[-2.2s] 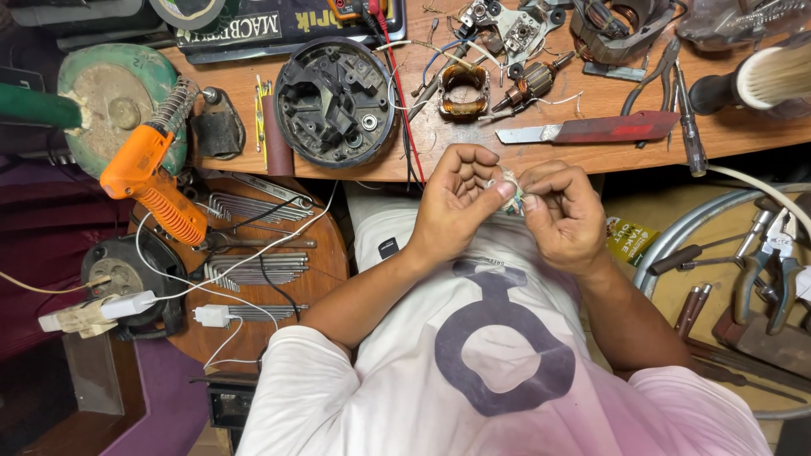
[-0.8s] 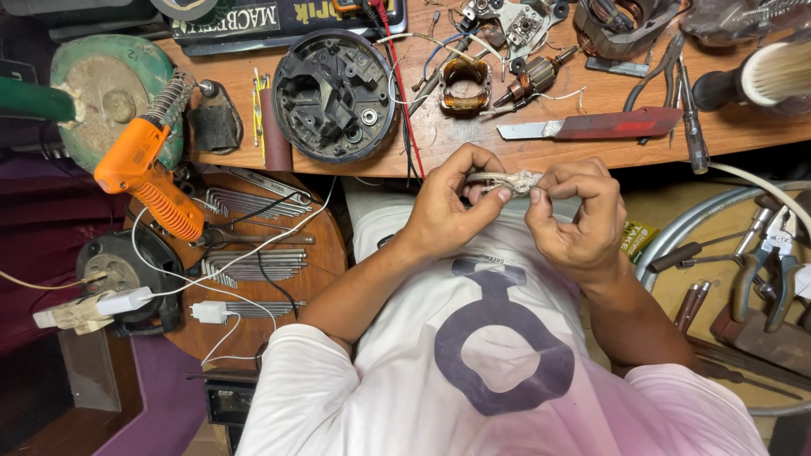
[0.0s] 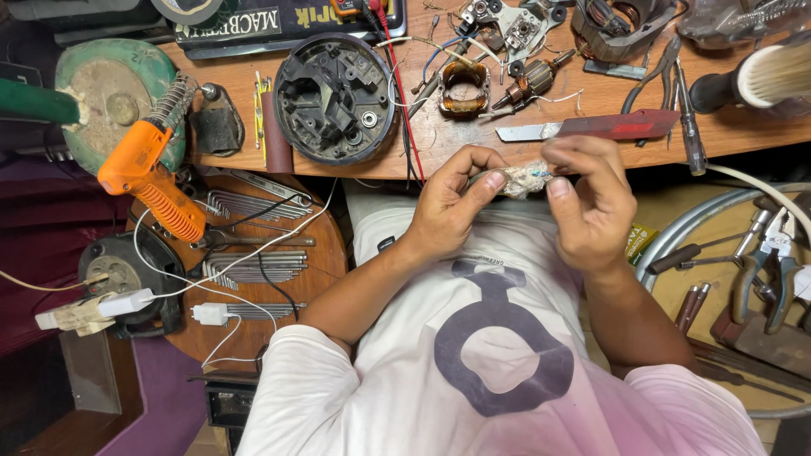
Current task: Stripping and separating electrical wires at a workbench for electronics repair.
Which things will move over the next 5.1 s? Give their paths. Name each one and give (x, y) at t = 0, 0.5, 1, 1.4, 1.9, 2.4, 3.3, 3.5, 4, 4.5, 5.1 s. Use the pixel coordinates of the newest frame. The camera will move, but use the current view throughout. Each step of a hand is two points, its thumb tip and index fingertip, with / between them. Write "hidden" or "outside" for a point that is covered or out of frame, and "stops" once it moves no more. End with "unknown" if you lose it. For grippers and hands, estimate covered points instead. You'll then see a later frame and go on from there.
short cable with frayed fibers and colored wires: (520, 180) (521, 173) (518, 171) (519, 185) (507, 192) (496, 172) (502, 171) (503, 169) (503, 160) stops
red utility knife: (590, 128) (590, 128) (590, 128) (590, 128) (590, 128) (590, 128) (588, 147) (556, 193) (537, 203) (533, 201) (527, 197)
left hand: (498, 175)/(506, 169) (512, 182)/(520, 169) (509, 178)/(517, 164) (506, 186)/(516, 177) (515, 194)/(517, 177) (493, 191)/(496, 180) (498, 191)/(503, 176) (505, 185)/(509, 171) (502, 185)/(508, 174) (502, 186)/(504, 185) (498, 187)/(502, 190)
right hand: (557, 174)/(548, 153) (529, 174)/(545, 175) (534, 183)/(534, 190) (546, 175)/(539, 159) (523, 185)/(515, 193) (510, 185)/(510, 179) (581, 148)/(597, 130) (539, 199)/(541, 170) (515, 199)/(512, 172) (516, 196)/(515, 167) (511, 192)/(518, 170)

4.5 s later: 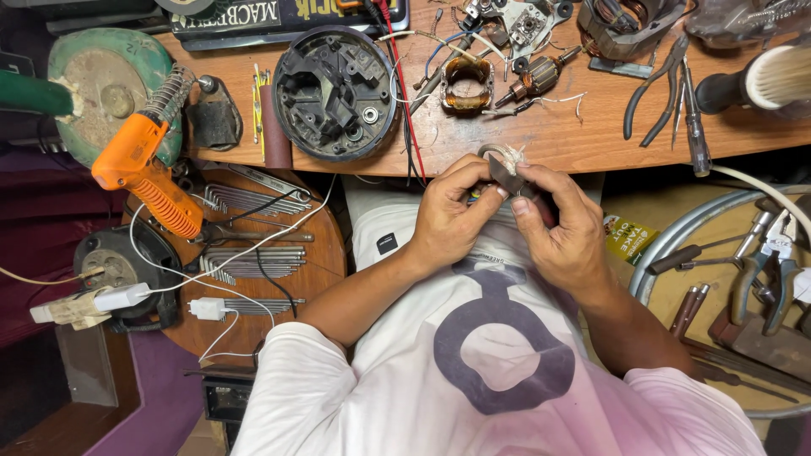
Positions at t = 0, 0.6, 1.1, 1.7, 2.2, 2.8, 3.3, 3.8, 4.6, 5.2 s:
short cable with frayed fibers and colored wires: (502, 158) (505, 162) (510, 167) (502, 165) (505, 167) (513, 171) (506, 178) (516, 177) (510, 170) (503, 163)
red utility knife: (539, 204) (532, 199) (532, 196) (543, 204) (542, 204) (536, 196) (533, 203) (568, 190) (557, 181) (573, 206)
left hand: (506, 186)/(508, 186) (501, 187)/(506, 190) (509, 186)/(512, 179) (509, 186)/(510, 186) (508, 190)/(509, 192) (514, 190)/(515, 182) (523, 195)/(515, 187) (509, 179)/(515, 181) (508, 184)/(506, 167) (502, 180)/(500, 165)
right hand: (520, 197)/(520, 167) (515, 192)/(522, 171) (533, 182)/(523, 170) (527, 203)/(522, 168) (522, 199)/(523, 167) (538, 182)/(526, 173) (533, 192)/(521, 180) (519, 200)/(535, 174) (565, 181)/(541, 142) (554, 205)/(538, 186)

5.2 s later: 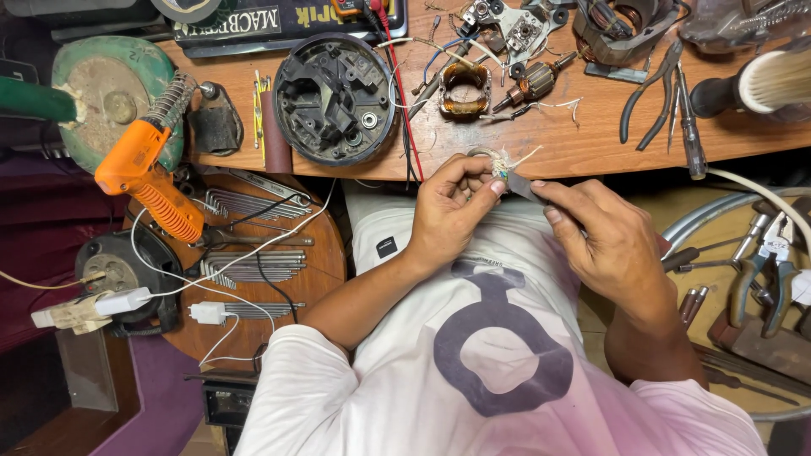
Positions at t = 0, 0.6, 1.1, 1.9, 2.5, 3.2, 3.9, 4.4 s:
short cable with frayed fibers and colored wires: (499, 166) (501, 166) (503, 167) (519, 187) (529, 192) (512, 191) (513, 184) (518, 177)
red utility knife: (568, 208) (567, 205) (552, 202) (607, 142) (560, 191) (567, 187) (560, 184) (569, 183)
left hand: (499, 183)/(497, 168) (502, 184)/(499, 170) (507, 186)/(507, 177) (516, 210)/(516, 204) (521, 204)/(527, 192) (528, 210)/(513, 190) (508, 188)/(512, 181) (502, 190)/(494, 168)
right hand: (550, 207)/(534, 188) (545, 198)/(532, 180) (536, 195)/(526, 172) (609, 154)/(609, 125) (546, 179)/(535, 177) (528, 185)/(529, 177) (530, 180)/(529, 176) (543, 176)/(553, 158)

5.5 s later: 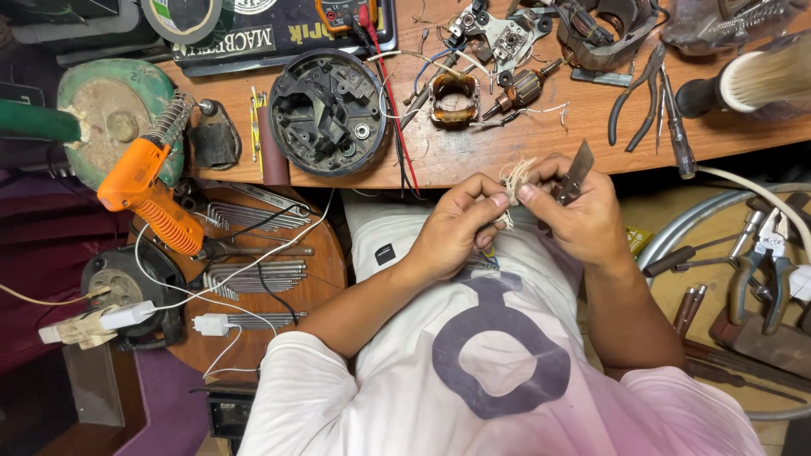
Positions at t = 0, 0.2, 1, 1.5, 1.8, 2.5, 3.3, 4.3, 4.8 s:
short cable with frayed fibers and colored wires: (509, 193) (509, 183) (506, 191) (496, 193) (512, 205) (496, 201) (498, 183) stops
red utility knife: (564, 193) (568, 192) (554, 190) (560, 193) (557, 193) (583, 178) (584, 144) stops
left hand: (503, 199)/(508, 198) (502, 193)/(506, 186) (508, 197)/(495, 168) (472, 192)/(484, 166) (501, 219)/(505, 223) (487, 211)/(493, 205) (493, 185)/(499, 180) (502, 187)/(503, 177) (491, 176)/(496, 166)
right hand: (519, 189)/(524, 184) (529, 189)/(528, 186) (509, 202)/(518, 182) (519, 198)/(524, 183) (520, 192)/(518, 181) (560, 168)/(565, 151) (530, 209)/(523, 181) (497, 199)/(511, 196) (523, 201)/(507, 202)

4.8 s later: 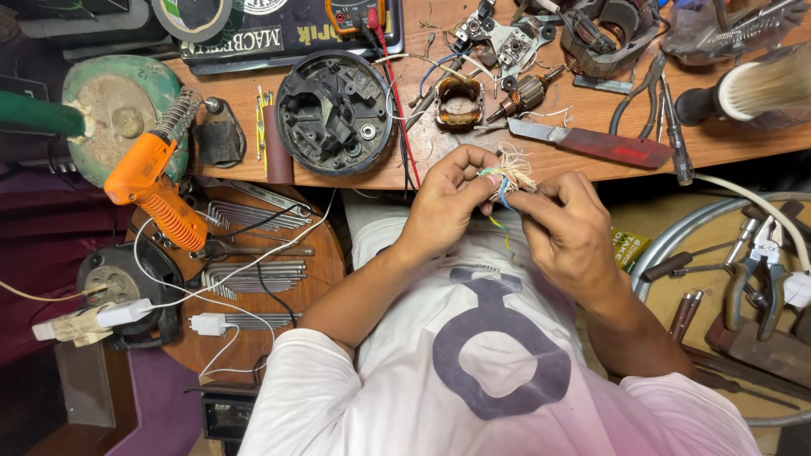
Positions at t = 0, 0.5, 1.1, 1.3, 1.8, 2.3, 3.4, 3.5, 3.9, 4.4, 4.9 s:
short cable with frayed fibers and colored wires: (506, 182) (499, 176) (504, 178) (501, 178) (514, 191) (513, 185) (473, 159) (484, 174) (513, 188) stops
left hand: (496, 178)/(500, 168) (492, 180)/(488, 156) (487, 188)/(483, 159) (484, 187)/(484, 156) (490, 201)/(495, 194) (486, 184)/(495, 187) (462, 161)/(468, 149) (474, 171)/(483, 160) (507, 195)/(515, 178) (505, 186)/(515, 171) (501, 182)/(502, 175)
right hand: (527, 203)/(512, 203) (522, 214)/(494, 197) (538, 182)/(530, 173) (541, 166)/(533, 166) (578, 175)/(585, 163) (630, 204)/(644, 175) (717, 433)/(721, 435) (744, 381)/(714, 371) (531, 187)/(530, 191) (519, 197)/(535, 176) (528, 194)/(539, 184)

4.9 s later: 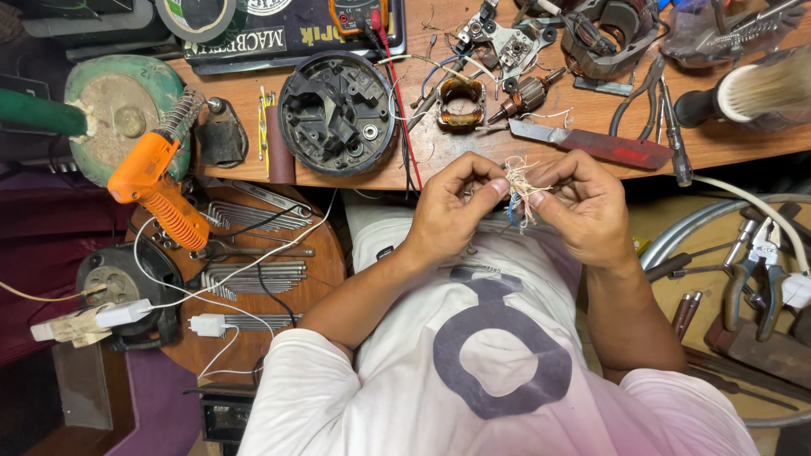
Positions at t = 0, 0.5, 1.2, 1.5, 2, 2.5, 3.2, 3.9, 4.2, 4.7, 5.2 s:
left hand: (504, 181)/(506, 175) (504, 183)/(504, 186) (503, 192)/(502, 183) (503, 200)/(497, 182) (510, 186)/(511, 185) (508, 198)/(500, 182) (504, 191)/(503, 187) (517, 200)/(507, 187) (518, 197)/(513, 187) (516, 195)/(514, 186) (509, 200)/(510, 189)
right hand: (530, 194)/(542, 184) (534, 199)/(552, 182) (527, 193)/(530, 179) (528, 197)/(553, 173) (526, 196)/(555, 159) (523, 191)/(550, 165) (540, 195)/(540, 175) (533, 195)/(535, 194) (509, 224)/(528, 224) (527, 206)/(550, 182) (569, 158)/(587, 150)

